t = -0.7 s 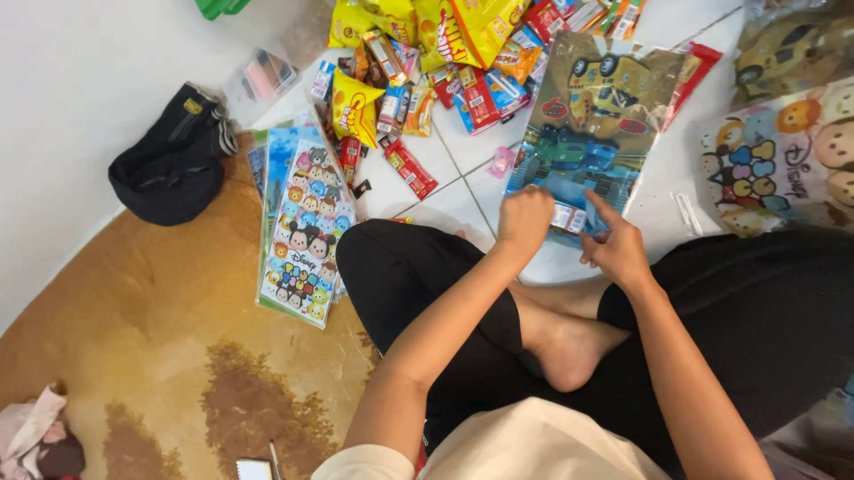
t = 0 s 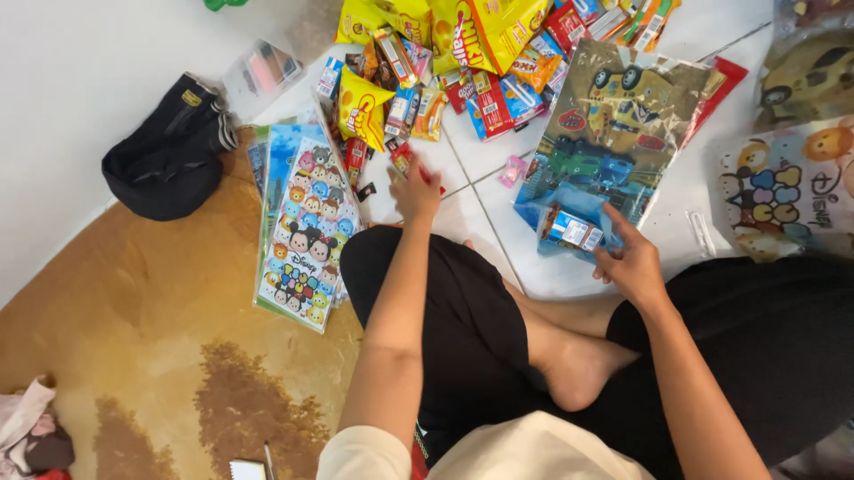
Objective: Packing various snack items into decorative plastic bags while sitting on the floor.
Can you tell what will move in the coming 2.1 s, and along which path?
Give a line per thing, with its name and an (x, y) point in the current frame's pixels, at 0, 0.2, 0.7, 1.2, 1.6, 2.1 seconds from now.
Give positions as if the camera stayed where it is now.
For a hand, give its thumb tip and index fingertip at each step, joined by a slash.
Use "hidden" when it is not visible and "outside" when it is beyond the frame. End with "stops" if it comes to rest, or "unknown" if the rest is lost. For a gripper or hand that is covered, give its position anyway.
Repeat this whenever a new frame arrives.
red snack packet: (415, 168) (434, 172) (554, 222) (587, 231) (594, 233) (598, 244)
left hand: (438, 173)/(417, 156) (443, 190)/(439, 186) (573, 214)/(545, 190) (593, 220)/(571, 217) (604, 243)/(601, 227) (600, 264)/(603, 210)

